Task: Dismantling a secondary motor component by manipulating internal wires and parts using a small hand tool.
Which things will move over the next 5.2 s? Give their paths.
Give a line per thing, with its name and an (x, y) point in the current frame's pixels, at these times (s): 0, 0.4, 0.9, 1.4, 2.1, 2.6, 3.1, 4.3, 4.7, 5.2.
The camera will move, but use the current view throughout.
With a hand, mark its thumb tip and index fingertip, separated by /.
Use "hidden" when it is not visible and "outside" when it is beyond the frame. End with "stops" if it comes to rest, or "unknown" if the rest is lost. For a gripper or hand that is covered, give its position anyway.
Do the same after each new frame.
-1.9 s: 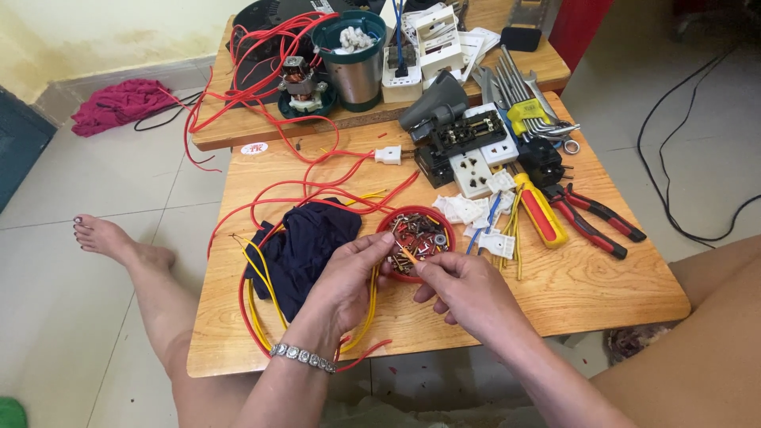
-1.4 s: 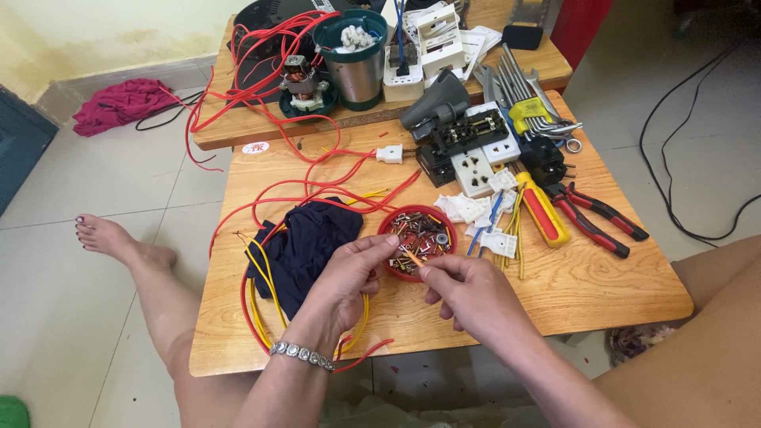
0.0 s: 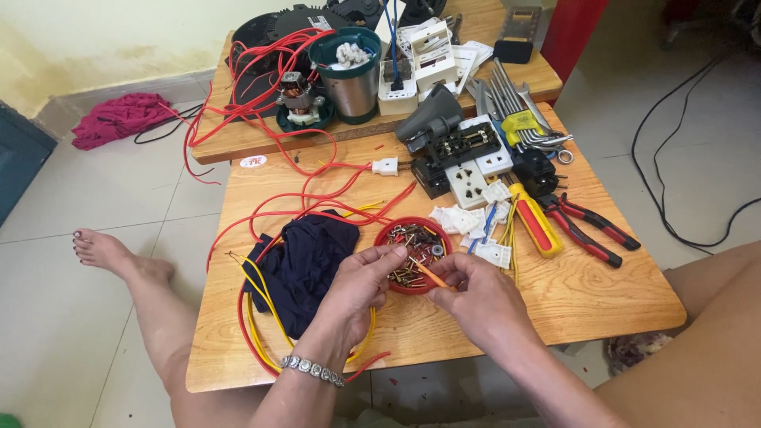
small orange screwdriver: (435, 278) (425, 272) (424, 273) (424, 271) (425, 271) (424, 272) (437, 258) (409, 315) (416, 307) (427, 304)
looped yellow wire: (264, 295) (265, 294) (265, 295) (267, 295) (268, 296) (267, 296) (255, 306) (254, 314) (262, 347) (262, 347)
left hand: (399, 251)/(405, 253) (397, 248)/(402, 252) (398, 250)/(402, 253) (402, 253)/(401, 252) (409, 255)/(408, 254) (410, 259)/(408, 258) (406, 269)/(401, 257) (381, 234)/(360, 199) (324, 321)/(334, 303) (348, 311)/(338, 314)
right hand: (437, 297)/(435, 284) (436, 281)/(433, 276) (427, 285)/(434, 297) (435, 287)/(431, 289) (435, 284)/(426, 295) (432, 283)/(427, 300) (441, 266)/(435, 279) (376, 328)/(371, 322) (388, 313)/(381, 311) (396, 303)/(391, 302)

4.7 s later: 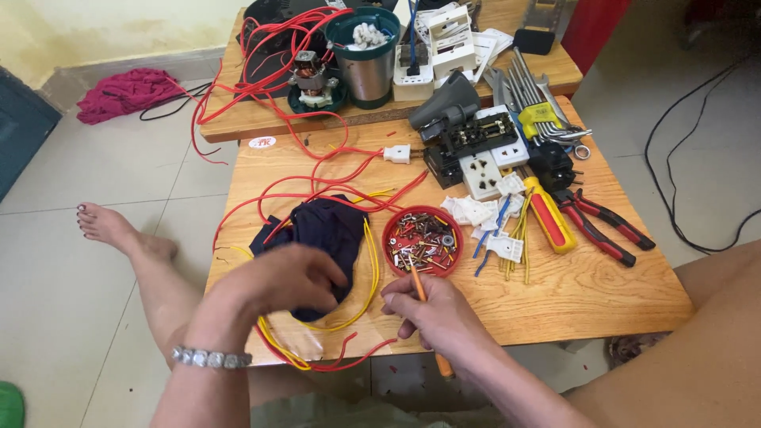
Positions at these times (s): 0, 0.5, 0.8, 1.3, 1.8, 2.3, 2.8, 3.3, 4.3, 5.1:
small orange screwdriver: (422, 297) (433, 294) (405, 318) (387, 330) (395, 314) (404, 303) (433, 281) (430, 288) (429, 296) (423, 288)
white two-pin plug: (397, 153) (397, 153) (397, 153) (397, 153) (397, 153) (397, 153) (397, 153) (397, 153) (355, 173) (368, 216)
looped yellow wire: (266, 331) (266, 331) (247, 288) (249, 289) (250, 278) (252, 285) (244, 285) (251, 291) stops
looped red wire: (264, 341) (264, 341) (264, 341) (244, 292) (243, 281) (245, 279) (236, 266) (237, 280) stops
red power cord: (340, 151) (340, 151) (340, 151) (340, 151) (340, 151) (340, 151) (340, 151) (340, 151) (259, 178) (307, 191)
dark navy cloth: (315, 235) (315, 235) (315, 235) (315, 235) (297, 236) (300, 234) (260, 240) (286, 242) stops
left hand: (329, 307)/(339, 289) (353, 299)/(343, 301) (340, 290)/(349, 292) (346, 287)/(349, 293) (341, 278)/(353, 269) (353, 284)/(351, 271) (340, 196)/(312, 190) (333, 158)/(319, 150) (362, 191)/(352, 161) (353, 209)/(372, 215)
right hand: (393, 302)/(386, 300) (402, 292)/(397, 291) (372, 344)/(361, 300) (351, 346)/(349, 340) (364, 333)/(356, 302) (371, 313)/(357, 287) (396, 274)/(388, 267) (394, 273)/(383, 263) (396, 286)/(385, 275) (409, 273)/(408, 234)

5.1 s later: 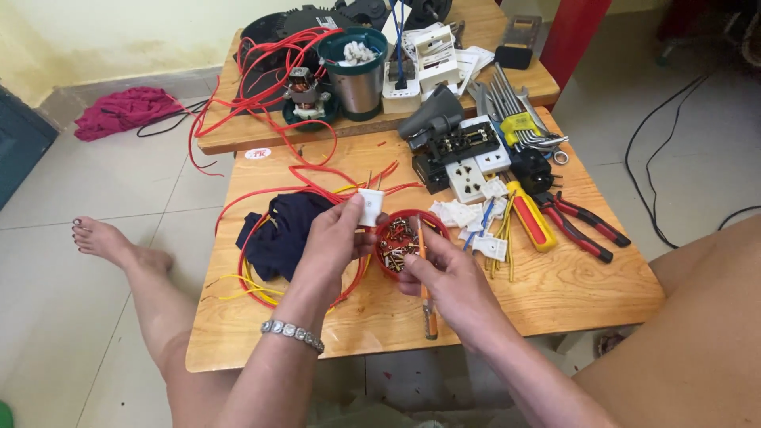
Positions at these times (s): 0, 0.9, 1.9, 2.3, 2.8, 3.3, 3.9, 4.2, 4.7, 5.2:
small orange screwdriver: (424, 276) (454, 284) (473, 222) (412, 238) (413, 238) (429, 254) (424, 248) (424, 248) (430, 249) (432, 253)
white two-pin plug: (370, 207) (409, 225) (417, 219) (388, 203) (390, 209) (401, 216) (406, 223) stops
red power cord: (309, 182) (328, 167) (303, 192) (291, 202) (292, 202) (296, 201) (301, 202) stops
left hand: (355, 199)/(373, 206) (404, 236)/(406, 219) (402, 229)/(400, 216) (380, 219)/(378, 208) (392, 226)/(385, 213) (397, 230)/(395, 214) (400, 234)/(391, 222) stops
right hand: (411, 260)/(409, 224) (431, 209)/(423, 227) (448, 217)/(445, 201) (417, 253)/(412, 227) (423, 249)/(417, 236) (434, 253)/(430, 260) (433, 262)/(427, 250) (434, 263)/(430, 247) (442, 266)/(431, 246) (448, 263)/(435, 257)

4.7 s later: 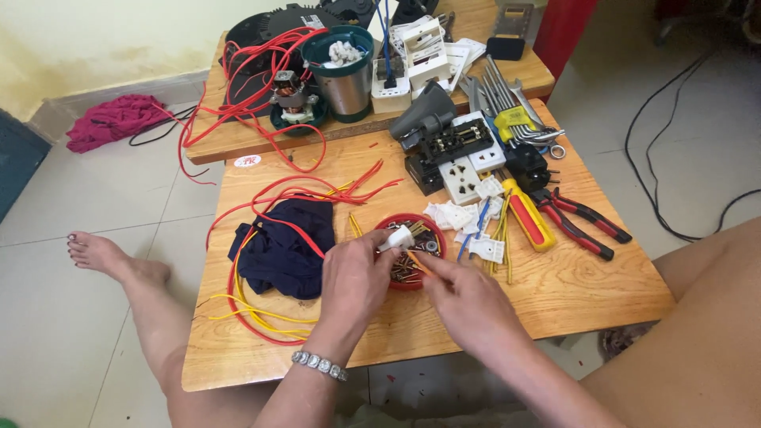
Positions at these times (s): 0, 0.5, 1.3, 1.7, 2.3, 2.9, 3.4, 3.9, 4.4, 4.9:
right hand: (431, 281)/(419, 260) (436, 277)/(425, 271) (435, 276)/(429, 267) (430, 282)/(424, 264) (427, 276)/(428, 266) (433, 287)/(423, 268) (435, 282)/(428, 268) (434, 287)/(425, 265) (439, 291)/(429, 273) (437, 285)/(428, 270)

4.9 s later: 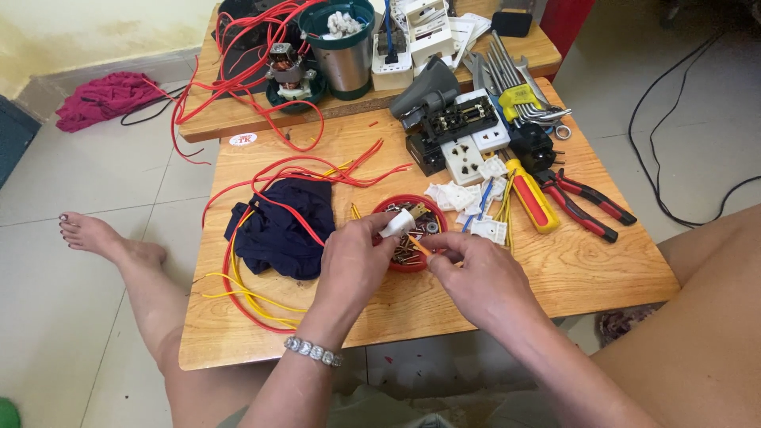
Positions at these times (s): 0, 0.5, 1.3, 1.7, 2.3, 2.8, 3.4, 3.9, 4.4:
small orange screwdriver: (424, 250) (424, 250) (423, 244) (446, 217) (442, 249) (446, 239) (446, 240) (442, 241) (438, 237)
white two-pin plug: (398, 224) (401, 217) (397, 214) (386, 211) (385, 218) (387, 218) (408, 231) (390, 223) (389, 226)
left hand: (393, 244)/(395, 220) (390, 235)/(400, 210) (391, 233)/(395, 208) (384, 229)/(384, 207) (388, 232)/(390, 205) (394, 233)/(392, 205) (402, 235)/(413, 219) (384, 221)/(393, 213) (385, 222)/(392, 212)
right hand: (436, 266)/(428, 251) (439, 267)/(428, 252) (435, 258)/(422, 239) (449, 230)/(441, 221) (415, 234)/(411, 221) (414, 222)/(418, 220) (415, 224)/(419, 233) (411, 231)/(414, 229) (410, 238)/(415, 217)

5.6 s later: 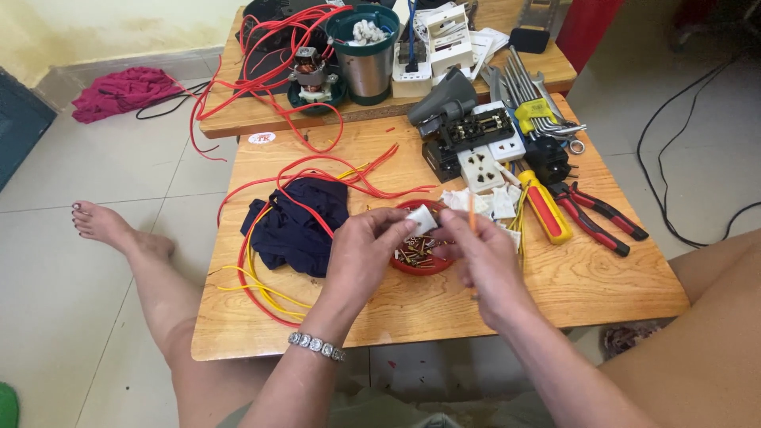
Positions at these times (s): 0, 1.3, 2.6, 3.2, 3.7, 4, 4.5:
small orange screwdriver: (472, 226) (515, 219) (462, 231) (458, 231) (443, 223) (403, 236) (409, 236)
white two-pin plug: (421, 221) (501, 223) stops
red power cord: (307, 209) (293, 209) (294, 220) (292, 222) stops
left hand: (411, 227)/(410, 218) (379, 220)/(392, 197) (408, 228)/(409, 230) (412, 235)/(414, 254) (387, 207)/(393, 216) (375, 200)/(383, 208) (381, 205)/(387, 213)
right hand: (447, 213)/(446, 218) (495, 199)/(486, 214) (437, 241)/(434, 229) (431, 250)/(428, 237) (441, 234)/(436, 226) (416, 250)/(407, 236) (423, 248)/(413, 234)

